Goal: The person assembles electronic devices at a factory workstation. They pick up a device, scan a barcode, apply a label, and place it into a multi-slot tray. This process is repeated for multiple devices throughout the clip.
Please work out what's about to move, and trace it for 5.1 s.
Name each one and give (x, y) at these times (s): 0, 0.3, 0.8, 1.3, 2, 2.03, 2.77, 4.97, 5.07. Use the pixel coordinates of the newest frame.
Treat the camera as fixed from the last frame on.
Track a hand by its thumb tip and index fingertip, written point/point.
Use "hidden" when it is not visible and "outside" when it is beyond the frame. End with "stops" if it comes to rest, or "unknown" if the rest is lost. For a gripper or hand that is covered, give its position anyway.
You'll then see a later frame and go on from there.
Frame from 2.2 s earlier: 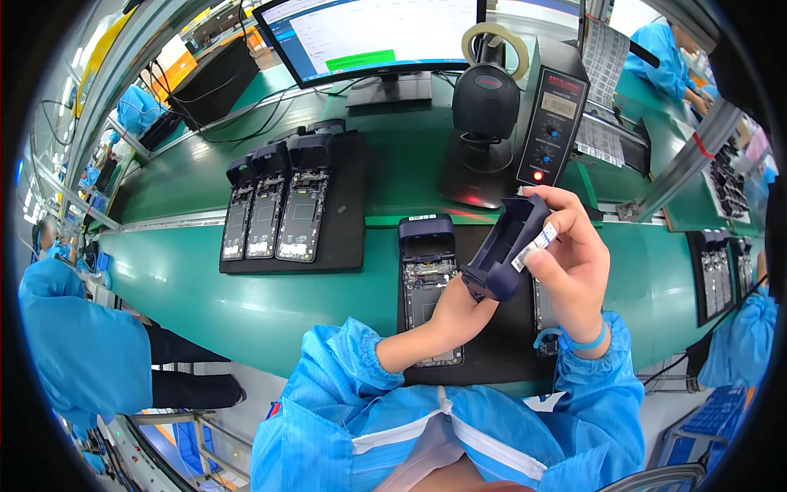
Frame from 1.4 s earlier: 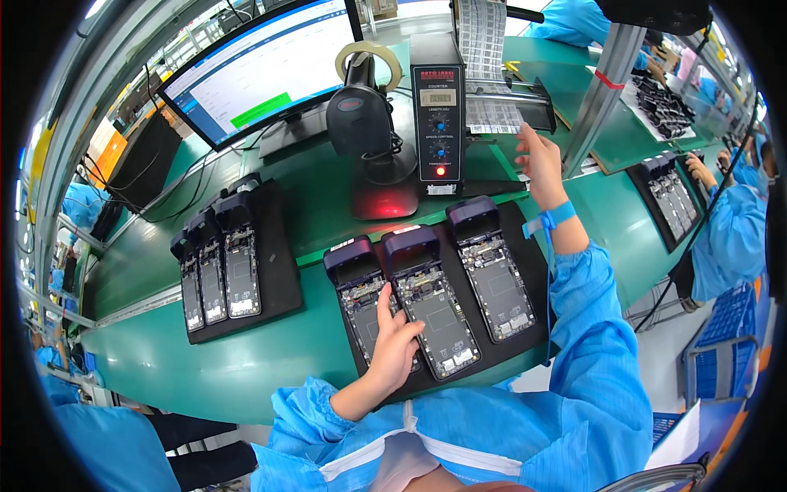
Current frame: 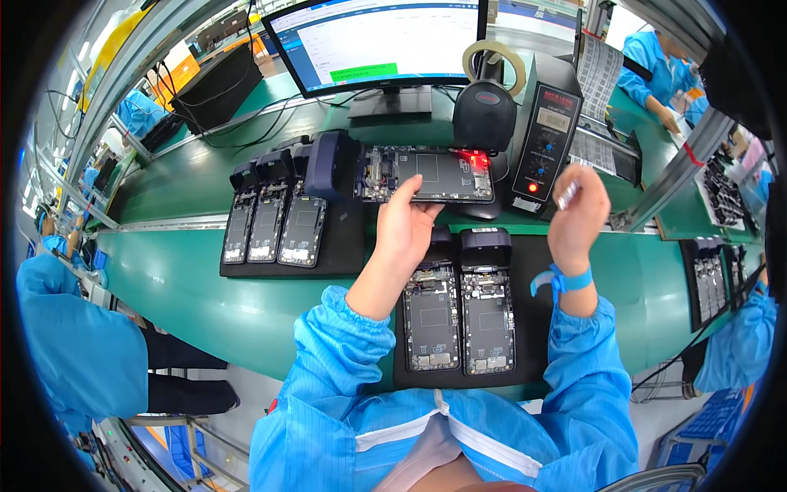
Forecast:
dark purple open device: (403, 173) (400, 192) (486, 291) (485, 277) (341, 217) (329, 215) (163, 266) (552, 302) (544, 299)
white barcode label: (567, 194) (569, 213) (544, 333) (541, 296) (233, 196) (203, 191) hidden (548, 225) (539, 228)
left hand: (419, 179)/(429, 172) (427, 206)/(427, 191) (471, 298)/(471, 236) (473, 290)/(470, 237) (391, 263)/(367, 203) (368, 255)/(341, 193) (164, 280)/(167, 250) (540, 287)/(521, 264) (503, 295)/(492, 264)
right hand: (583, 169)/(570, 188) (562, 217)/(572, 208) (521, 366)/(544, 307) (519, 324)/(538, 279) unknown

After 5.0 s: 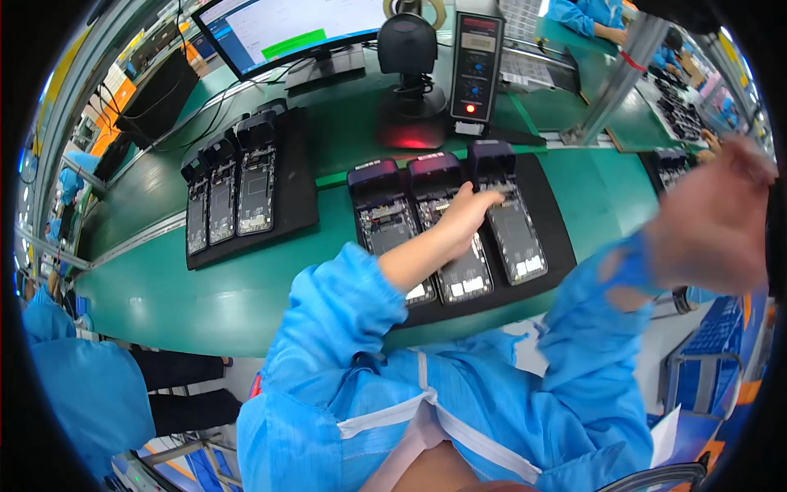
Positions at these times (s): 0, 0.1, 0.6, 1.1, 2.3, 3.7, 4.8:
dark purple open device: (389, 228) (389, 228) (389, 228) (389, 228) (389, 228) (399, 244) (403, 238)
dark purple open device: (509, 216) (499, 215) (507, 220) (507, 219) (508, 225) (508, 226) (514, 234)
white barcode label: (429, 156) (429, 156) (429, 156) (429, 156) (429, 156) (438, 161) (458, 159)
white barcode label: (487, 143) (477, 146) (490, 156) (491, 155) (493, 160) (491, 159) (510, 163)
left hand: (493, 204)/(471, 190) (455, 217)/(440, 193) (401, 298)/(373, 255) (403, 297)/(374, 255) (397, 292)/(371, 251) (362, 299)/(362, 277) (380, 299)/(369, 251)

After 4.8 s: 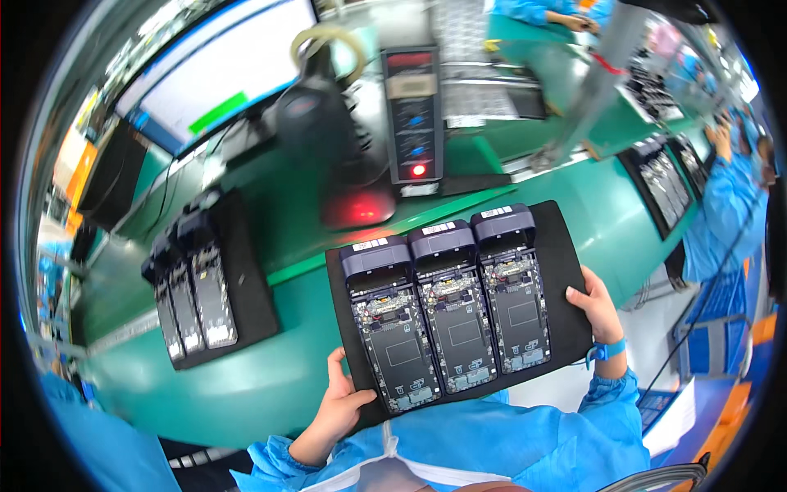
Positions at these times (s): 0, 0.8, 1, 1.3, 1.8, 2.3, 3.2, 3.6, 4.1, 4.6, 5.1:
dark purple open device: (391, 330) (607, 130) (591, 113) hidden hidden hidden hidden hidden hidden hidden hidden
dark purple open device: (454, 311) (627, 156) (606, 132) hidden hidden hidden hidden hidden hidden hidden hidden
dark purple open device: (513, 293) (653, 186) (631, 154) hidden hidden hidden hidden hidden hidden hidden hidden
black foam tray: (457, 314) (626, 172) (613, 148) (578, 89) hidden hidden hidden hidden hidden hidden hidden
dark purple open device: (165, 314) (165, 314) (165, 314) (165, 314) (165, 314) (166, 301) (247, 376) (329, 350) (354, 329) (354, 329) (298, 349)
dark purple open device: (184, 298) (184, 298) (184, 298) (184, 298) (184, 298) (189, 284) (304, 373) (371, 340) (392, 337) stops
dark purple open device: (210, 283) (210, 283) (210, 283) (210, 283) (210, 283) (223, 260) (362, 337) (430, 318) (438, 304) (435, 343) (435, 343)
black foam tray: (215, 285) (215, 285) (215, 285) (215, 285) (215, 285) (213, 280) (328, 356) (395, 335) (396, 327) stops
white barcode label: hidden hidden hidden hidden hidden hidden hidden hidden hidden (478, 118) (409, 158)
left hand: (381, 393)/(355, 342) (574, 154)/(577, 134) (578, 215)/(587, 188) (585, 253)/(587, 221) (478, 308)/(490, 281) (174, 323)/(171, 319) (229, 402)/(224, 388) (336, 398)/(299, 370) (362, 382)/(337, 350) (313, 347)/(314, 325) (322, 366)/(325, 331)
right hand: (571, 292)/(567, 265) (680, 224)/(686, 218) (656, 175)/(661, 170) (596, 106)/(606, 112) (437, 218)/(434, 208) (254, 255)/(268, 238) (412, 319)/(415, 280) (513, 304)/(525, 261) (491, 310)/(496, 276) (479, 127)/(480, 127) (425, 138)/(420, 153)

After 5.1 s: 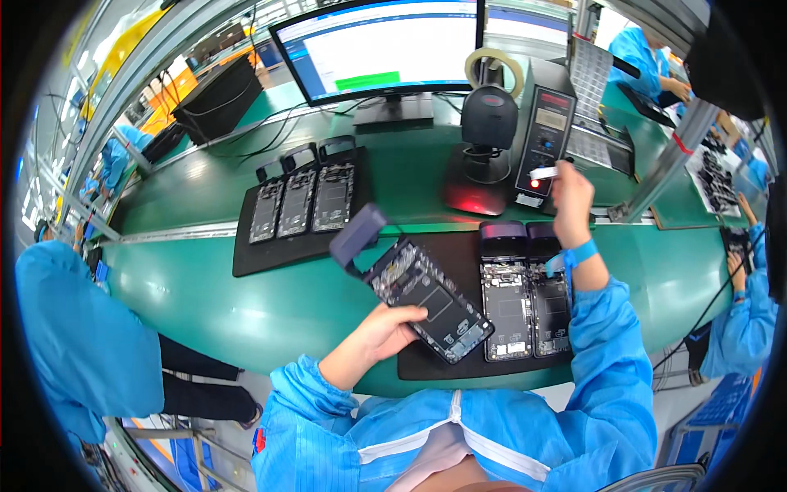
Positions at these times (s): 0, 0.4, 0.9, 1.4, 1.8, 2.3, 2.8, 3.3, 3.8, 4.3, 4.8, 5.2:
dark purple open device: (416, 289) (421, 177) (426, 229) (444, 275) (428, 299) (437, 298) stops
dark purple open device: (505, 295) (505, 295) (505, 295) (505, 295) (505, 295) (511, 294) (444, 212) (433, 214) (493, 273) (486, 300) (496, 314) (496, 314)
dark purple open device: (551, 301) (551, 301) (551, 301) (551, 301) (551, 301) (551, 301) (551, 301) (551, 301) (551, 301) (555, 292) (488, 278) (406, 262)
white barcode label: (544, 173) (536, 175) (508, 220) (460, 282) (432, 223) (424, 226) stops
white barcode label: hidden hidden hidden hidden hidden (602, 165) (503, 166) (552, 201) (510, 275) (476, 226) (476, 222) (475, 219)
white barcode label: hidden hidden hidden hidden hidden hidden hidden hidden hidden hidden (598, 165) (515, 171)
left hand: (426, 311)/(437, 285) (426, 179)/(436, 173) (438, 253)/(438, 230) (442, 300)/(432, 264) (429, 308)/(399, 262) (508, 311)/(487, 277) (449, 219)/(459, 207) (463, 240)/(458, 220) (492, 301)/(490, 278) (494, 307)/(454, 249) (505, 302)/(509, 288) (424, 284)/(431, 267)
right hand: (558, 163)/(550, 173) (547, 157)/(543, 175) (500, 239)/(506, 212) (487, 260)/(503, 229) (612, 168)/(603, 174) (610, 159)/(605, 174) (523, 168)/(514, 172) (548, 208)/(547, 195) (542, 239)/(553, 218) (543, 218)/(551, 207) (598, 168)/(593, 174) (539, 158)/(524, 167)

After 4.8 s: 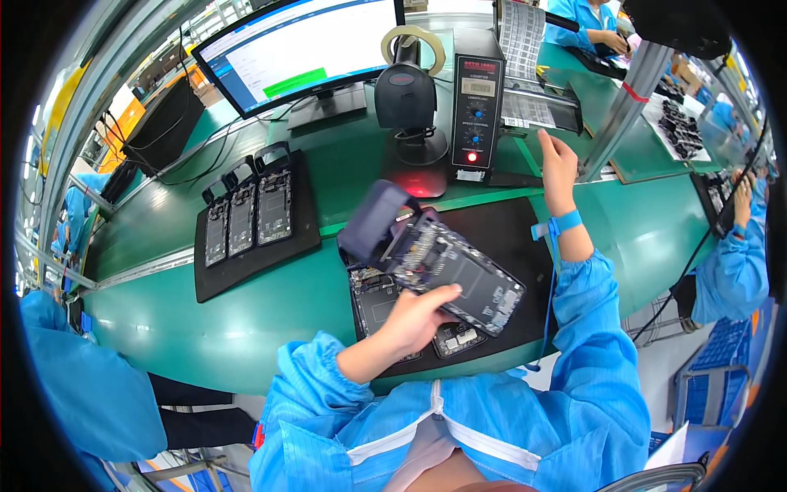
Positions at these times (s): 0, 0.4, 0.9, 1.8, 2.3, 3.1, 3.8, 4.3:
dark purple open device: (437, 264) (344, 262) (336, 166) (418, 248) (399, 267) (513, 273) (511, 274) (506, 277)
white barcode label: (541, 128) (449, 149) (514, 140) (464, 263) (395, 290) (502, 205) (498, 207) (495, 209)
left hand: (455, 288)/(459, 272) (365, 283)/(371, 264) (348, 168)/(363, 160) (422, 271)/(419, 218) (431, 279)/(423, 234) (408, 353)/(386, 304) (397, 347)/(381, 305) (342, 320)/(346, 296)
right hand: (541, 130)/(538, 138) (472, 131)/(458, 142) (529, 121)/(518, 140) (445, 301)/(463, 249) (451, 250)/(444, 184) (529, 274)/(533, 256) (527, 276)/(530, 260) (522, 277)/(527, 262)

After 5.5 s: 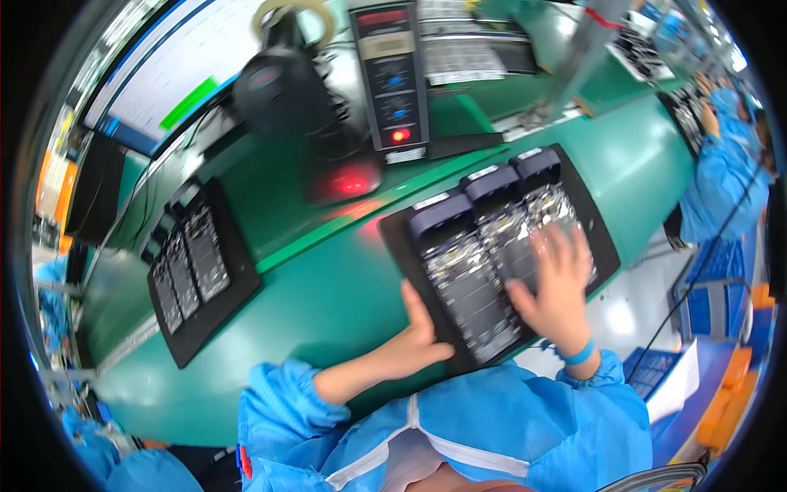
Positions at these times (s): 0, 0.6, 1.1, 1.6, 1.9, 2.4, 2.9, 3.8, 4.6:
dark purple open device: (465, 280) (622, 181) (643, 143) (647, 126) hidden hidden hidden hidden hidden
dark purple open device: (513, 246) (624, 181) (644, 141) (651, 124) hidden hidden hidden hidden hidden
dark purple open device: (553, 215) (649, 163) (660, 132) (663, 119) hidden hidden hidden hidden hidden
black foam tray: (498, 256) (634, 180) (652, 141) (657, 125) (684, 144) stops
dark purple open device: (164, 289) (164, 289) (165, 308) (159, 321) (183, 311) (262, 407) (359, 317) (408, 315) (411, 326)
dark purple open device: (181, 268) (181, 268) (183, 291) (176, 299) (203, 268) (303, 371) (420, 303) (460, 287) (465, 292)
dark purple open device: (205, 245) (205, 245) (206, 269) (199, 270) (233, 226) (349, 337) (486, 274) (514, 257) (519, 265)
black foam tray: (203, 273) (203, 273) (205, 292) (195, 302) (225, 279) (320, 385) (412, 332) (434, 321) (446, 312)
white barcode label: (430, 200) (617, 135) (631, 103) hidden hidden hidden hidden hidden hidden
white barcode label: (482, 172) (626, 119) hidden hidden hidden hidden hidden hidden hidden
white barcode label: (529, 154) (626, 114) hidden hidden hidden hidden hidden hidden hidden
left hand: (486, 331)/(436, 274) (320, 310)/(313, 278) (179, 356)/(167, 363) (151, 364)/(159, 363) (178, 368)/(176, 364) (266, 467)/(258, 459) (323, 392)/(311, 382) (413, 374)/(381, 343) (420, 232)/(391, 204)
right hand: (520, 284)/(534, 234) (610, 232)/(608, 206) (625, 180)/(615, 165) (635, 152)/(633, 138) (622, 147)/(620, 131) (528, 325)/(513, 321) (529, 277)/(512, 251) (537, 255)/(524, 228) (464, 223)/(447, 176)

